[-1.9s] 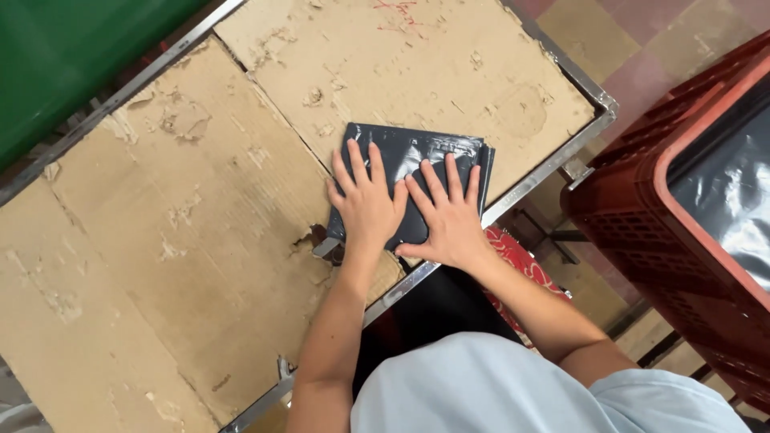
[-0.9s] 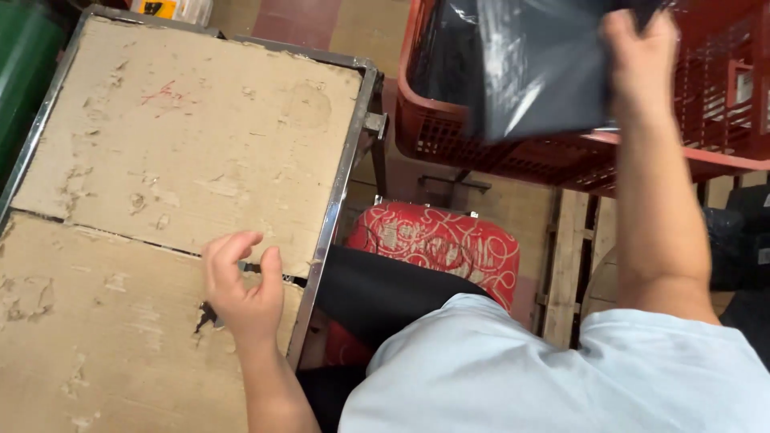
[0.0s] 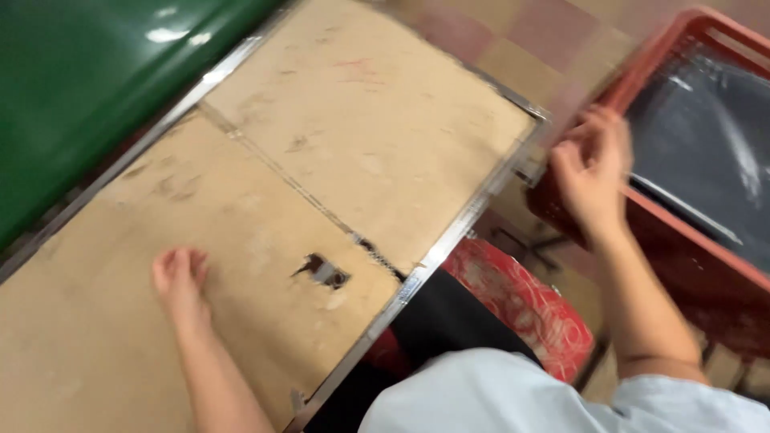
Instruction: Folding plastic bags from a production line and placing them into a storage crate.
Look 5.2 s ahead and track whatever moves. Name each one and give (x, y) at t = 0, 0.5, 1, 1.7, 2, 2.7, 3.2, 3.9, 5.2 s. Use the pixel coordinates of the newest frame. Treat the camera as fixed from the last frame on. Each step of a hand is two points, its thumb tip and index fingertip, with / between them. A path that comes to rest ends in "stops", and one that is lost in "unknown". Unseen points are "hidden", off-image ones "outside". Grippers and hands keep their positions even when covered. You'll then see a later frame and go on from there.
stack of black plastic bags: hidden outside outside outside outside (98, 372) (111, 419) (187, 348) (197, 424)
stack of black plastic bags: hidden outside (132, 52) (284, 209) stops
left hand: (183, 251)/(179, 250) (49, 247)/(88, 237) (23, 291)/(59, 301) unknown
right hand: (572, 149)/(582, 122) (255, 85)/(245, 107) (251, 96)/(253, 103) (438, 332)/(436, 296) outside (209, 278)/(222, 241) (308, 316)/(289, 284) (159, 215)/(139, 184) (260, 352)/(255, 328)

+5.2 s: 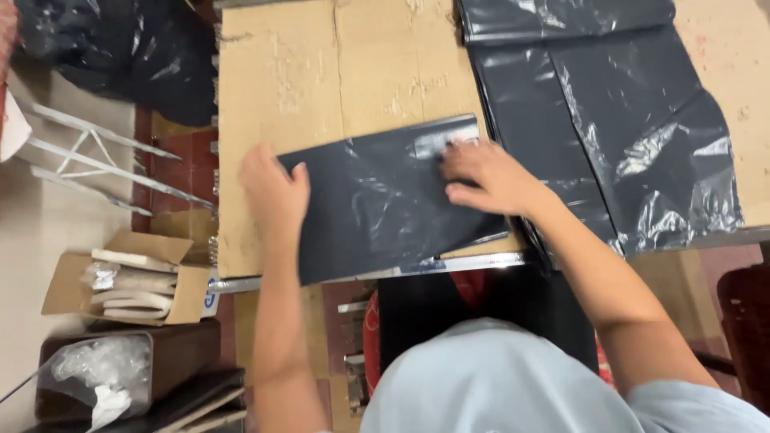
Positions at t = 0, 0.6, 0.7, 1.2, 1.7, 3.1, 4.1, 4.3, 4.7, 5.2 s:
stack of black plastic bags: (391, 198) (389, 188) (389, 186) (390, 171) (383, 179) (349, 202) stops
stack of black plastic bags: (596, 114) (596, 114) (596, 114) (596, 114) (596, 114) (685, 152) (542, 112) (549, 113) (561, 109) (583, 140)
left hand: (303, 169)/(269, 147) (373, 151)/(356, 126) (368, 167)/(340, 137) (336, 268)/(329, 260) (312, 173)/(317, 178) (526, 246)/(545, 243) (446, 113)/(432, 119) (448, 121)/(435, 110) (559, 157)/(564, 128) (439, 73)/(486, 88)
right hand: (447, 195)/(449, 176) (366, 143)/(366, 120) (378, 145)/(381, 114) (381, 272)/(367, 220) (436, 213)/(428, 218) outside (620, 55)/(630, 55) (621, 53)/(648, 49) (612, 51)/(639, 40) (678, 121)/(685, 108)

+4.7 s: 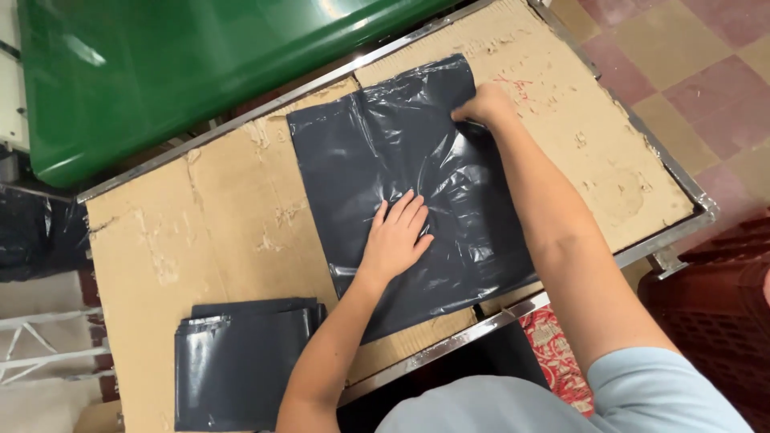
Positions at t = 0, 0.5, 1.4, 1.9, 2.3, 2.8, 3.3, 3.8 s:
stack of black plastic bags: (409, 198) (418, 240) (440, 253) (432, 250) (481, 268) (513, 231) (516, 258) (365, 329)
left hand: (430, 236)/(424, 208) (299, 195)/(351, 189) (415, 228)/(385, 198) (382, 325)/(382, 315) (459, 242)/(467, 258) (448, 214)/(433, 222) (480, 232)/(463, 228) (188, 381)/(170, 381)
right hand: (448, 119)/(470, 99) (496, 194)/(496, 182) (405, 231)/(416, 189) (452, 273)/(440, 233) (509, 322)/(501, 313) (557, 258)/(549, 258) (549, 228)/(567, 189) (412, 278)/(415, 271)

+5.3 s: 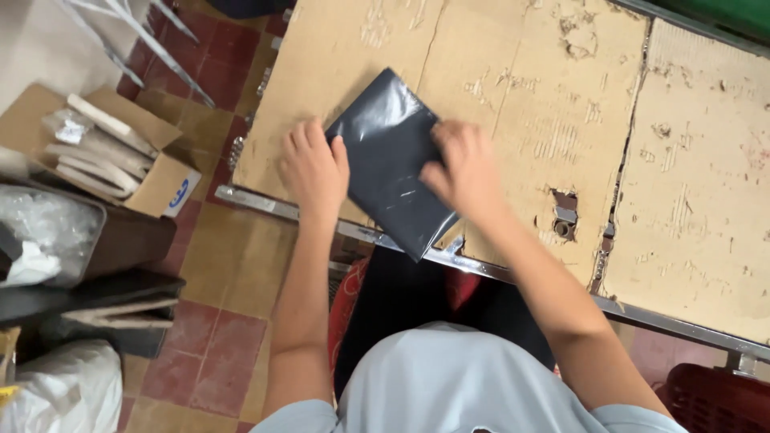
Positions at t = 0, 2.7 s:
stack of black plastic bags: (391, 162) outside
left hand: (344, 143)/(325, 127) (515, 168)/(517, 155)
right hand: (422, 173)/(431, 137) outside

